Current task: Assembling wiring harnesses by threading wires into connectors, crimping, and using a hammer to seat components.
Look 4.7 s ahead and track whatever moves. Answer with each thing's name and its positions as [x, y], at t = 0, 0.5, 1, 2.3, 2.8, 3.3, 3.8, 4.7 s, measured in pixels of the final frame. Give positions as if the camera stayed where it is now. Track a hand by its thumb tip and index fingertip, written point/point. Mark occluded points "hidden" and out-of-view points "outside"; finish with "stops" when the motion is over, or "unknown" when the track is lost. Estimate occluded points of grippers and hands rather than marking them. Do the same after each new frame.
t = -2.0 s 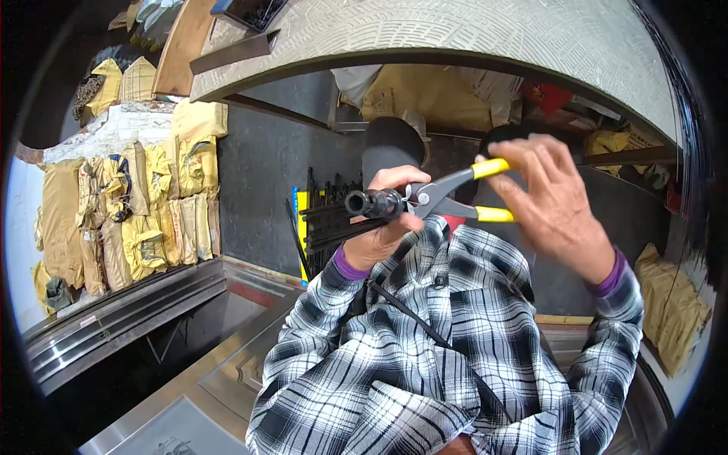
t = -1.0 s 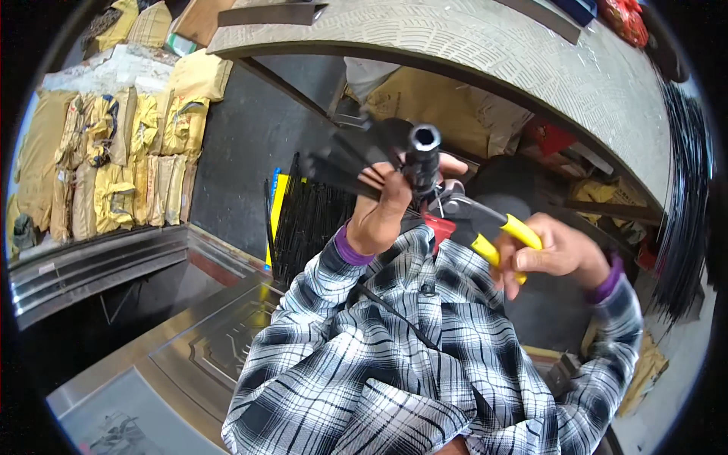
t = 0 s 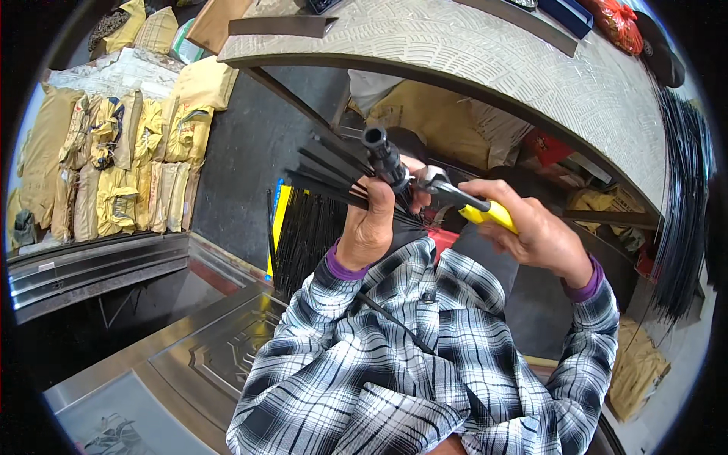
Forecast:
yellow-handled end-cutting pliers: [461, 199] [548, 16] outside [567, 185] [554, 188] [496, 186] [541, 190] [502, 165]
wired bundle of black ribs with tubular hub: [366, 176] [393, 160] [404, 162] [476, 199] [459, 203] [447, 196] [447, 213] [409, 193]
left hand: [373, 191]/[421, 177] [375, 150]/[426, 145] [401, 159]/[438, 155] [488, 213]/[500, 195] [473, 218]/[488, 201] [460, 205]/[472, 193] [454, 222]/[467, 207] [431, 203]/[454, 177]
right hand: [484, 230]/[466, 185] [532, 44]/[535, 48] [518, 4]/[524, 4] [499, 210]/[513, 197] [496, 199]/[505, 190] [484, 202]/[493, 194] [465, 218]/[475, 209] [464, 199]/[461, 183]

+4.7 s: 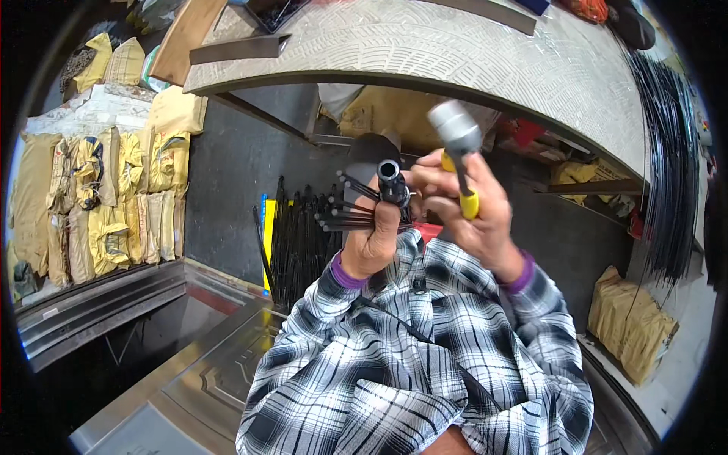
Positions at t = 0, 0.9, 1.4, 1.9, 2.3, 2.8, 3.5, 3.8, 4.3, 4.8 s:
yellow-handled end-cutting pliers: [460, 162] [469, 186] [468, 188] [458, 184] [459, 189] [484, 212] [497, 71] [517, 52] stops
wired bundle of black ribs with tubular hub: [373, 201] [373, 203] [368, 210] [359, 201] [362, 208] [367, 212] [354, 164] [317, 184] [486, 174] [443, 172]
left hand: [393, 210]/[417, 178] [391, 208]/[421, 175] [387, 217]/[417, 176] [380, 201]/[408, 166] [386, 212]/[405, 166] [388, 217]/[423, 188] [369, 153]/[394, 133] [247, 186]/[307, 127] [449, 199]/[425, 141] [447, 174]/[434, 146]
right hand: [430, 198]/[424, 183] [515, 182]/[496, 148] [513, 188]/[492, 154] [495, 187]/[474, 152] [507, 200]/[500, 181] [520, 250]/[503, 232] [509, 104]/[517, 87] [459, 178]/[463, 154] [461, 165]/[458, 177] [437, 187]/[443, 171]

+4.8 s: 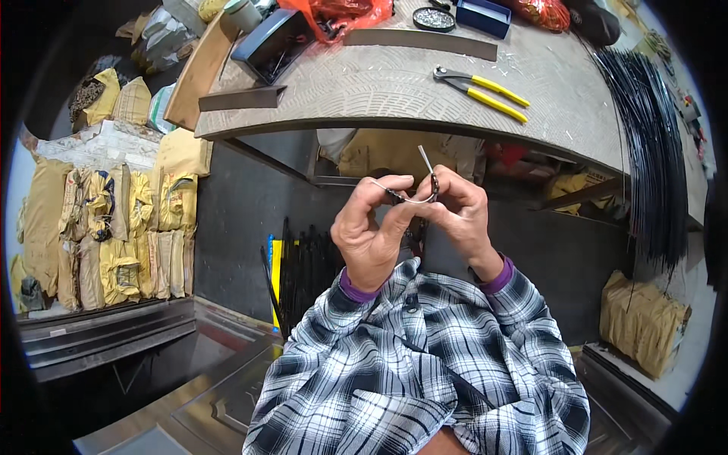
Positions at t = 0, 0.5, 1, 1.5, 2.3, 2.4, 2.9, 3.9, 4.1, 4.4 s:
wired bundle of black ribs with tubular hub: [415, 202] [365, 241] [353, 198] [350, 197] [348, 202] [349, 204] [366, 208] [502, 145] [504, 142] [484, 141]
blue metal tin: [273, 45] [273, 45] [273, 45] [266, 45] [293, 50] [293, 51] [289, 45] stops
small round black plastic cap: hidden hidden hidden hidden hidden hidden [350, 55] [507, 124] [513, 121] [496, 127]
left hand: [416, 204]/[404, 183] [360, 248]/[365, 238] [357, 204]/[362, 198] [356, 209]/[363, 195] [355, 216]/[362, 201] [356, 215]/[362, 200] [373, 220]/[376, 202] [514, 153]/[508, 141] [517, 150]/[511, 138] [499, 148]/[490, 132]
right hand: [413, 216]/[419, 202] [389, 252]/[397, 236] [303, 56]/[281, 50] [297, 59]/[286, 54] [314, 38]/[312, 37] [309, 42]/[307, 40] [356, 60]/[356, 55] [519, 120]/[507, 119] [518, 117]/[516, 119] [497, 142]/[501, 120]

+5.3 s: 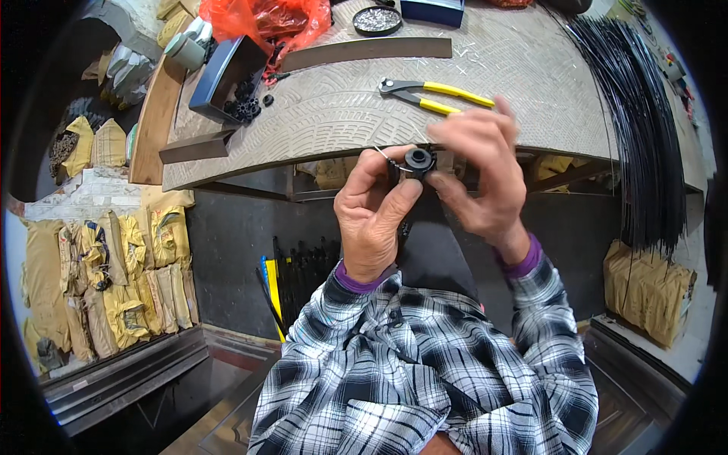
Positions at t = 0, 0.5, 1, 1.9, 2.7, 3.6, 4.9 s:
yellow-handled end-cutting pliers: [430, 96] [430, 96] [430, 96] [430, 96] [430, 96] [430, 96] [410, 140]
wired bundle of black ribs with tubular hub: [407, 180] [351, 255] [333, 306] [336, 287] [323, 266] [346, 280] [311, 260]
small round black plastic cap: [419, 159] [345, 235] [328, 303] [319, 283] [292, 274] [331, 288] [306, 253]
left hand: [422, 188]/[406, 149] [344, 258]/[338, 225] [317, 315]/[335, 284] [313, 302]/[317, 273] [308, 278]/[289, 248] [361, 311]/[351, 274] [291, 274]/[343, 254]
right hand: [432, 173]/[438, 130] [358, 258]/[372, 238] [348, 318]/[360, 284] [338, 284]/[333, 266] [335, 264]/[322, 246] [363, 273]/[347, 267] [418, 161]/[403, 150]

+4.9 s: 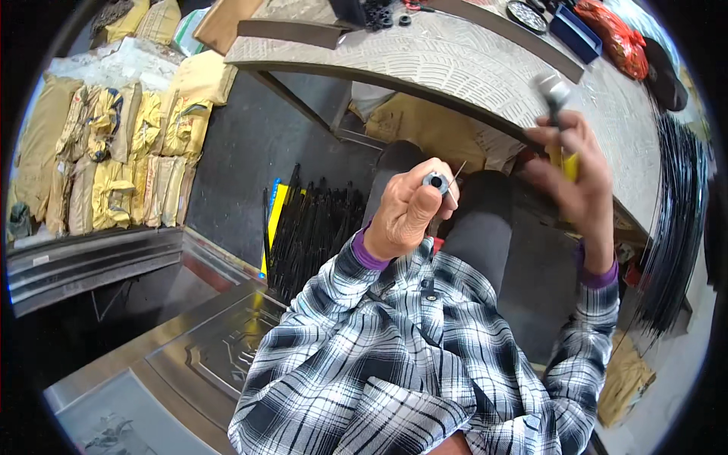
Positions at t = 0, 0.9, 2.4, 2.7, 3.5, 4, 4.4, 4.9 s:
yellow-handled end-cutting pliers: [560, 134] [518, 267] [500, 251] [490, 225] [527, 11] [558, 12] [561, 166] [577, 207]
wired bundle of black ribs with tubular hub: [437, 191] [452, 261] [459, 247] [458, 225] [438, 183] [433, 176] [487, 202] [498, 241]
small round black plastic cap: [435, 182] [450, 261] [454, 242] [454, 215] [436, 175] [431, 167] [488, 194] [499, 235]
left hand: [430, 196]/[456, 201] [462, 304]/[492, 221] [471, 296]/[486, 233] [462, 238]/[469, 197] [430, 177]/[454, 166] [426, 166]/[452, 159] [489, 197]/[501, 178] [500, 245]/[508, 223]
right hand: [551, 154]/[548, 138] [531, 303]/[529, 268] [521, 281]/[523, 247] [509, 243]/[508, 224] [528, 22]/[536, 21] [542, 21]/[544, 26] [504, 185]/[512, 175] [513, 240]/[513, 229]

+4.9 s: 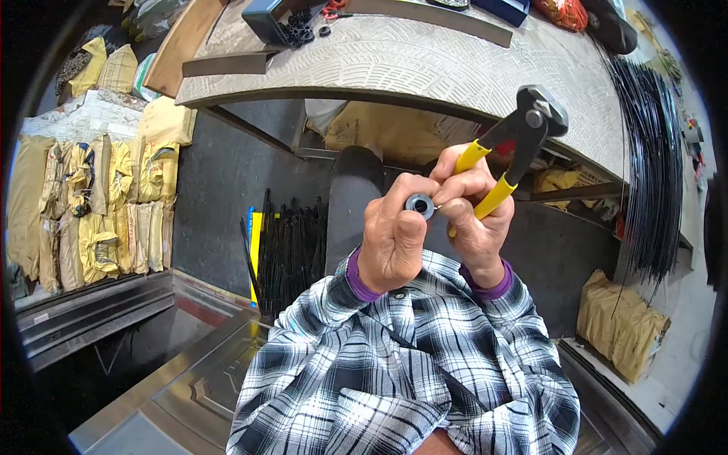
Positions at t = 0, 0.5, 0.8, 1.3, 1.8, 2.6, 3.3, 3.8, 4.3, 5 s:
yellow-handled end-cutting pliers: [504, 157] [514, 169] [490, 187] [500, 174] [475, 157] [438, 188] [433, 201] [463, 210] [507, 106] [520, 85]
wired bundle of black ribs with tubular hub: [420, 212] [412, 204] [409, 203] [399, 204] [375, 200] [373, 200] [373, 203] [381, 210] [217, 215] hidden
small round black plastic cap: [420, 206] [411, 197] [408, 197] [398, 196] [374, 192] [368, 188] [366, 192] [380, 202] [148, 225] hidden
left hand: [414, 213]/[434, 193] [410, 207]/[428, 187] [405, 204]/[423, 184] [388, 204]/[416, 188] [360, 201]/[391, 184] [358, 198]/[395, 173] [355, 197]/[395, 173] [365, 210]/[413, 197] [162, 214]/[166, 185] [291, 226]/[277, 208]
right hand: [437, 207]/[437, 197] [431, 187]/[440, 177] [430, 189]/[435, 179] [415, 203]/[417, 194] [389, 200]/[390, 192] [479, 183]/[454, 146] [475, 217]/[452, 201] [506, 238]/[479, 220] [512, 126]/[505, 103] [589, 125]/[606, 108]

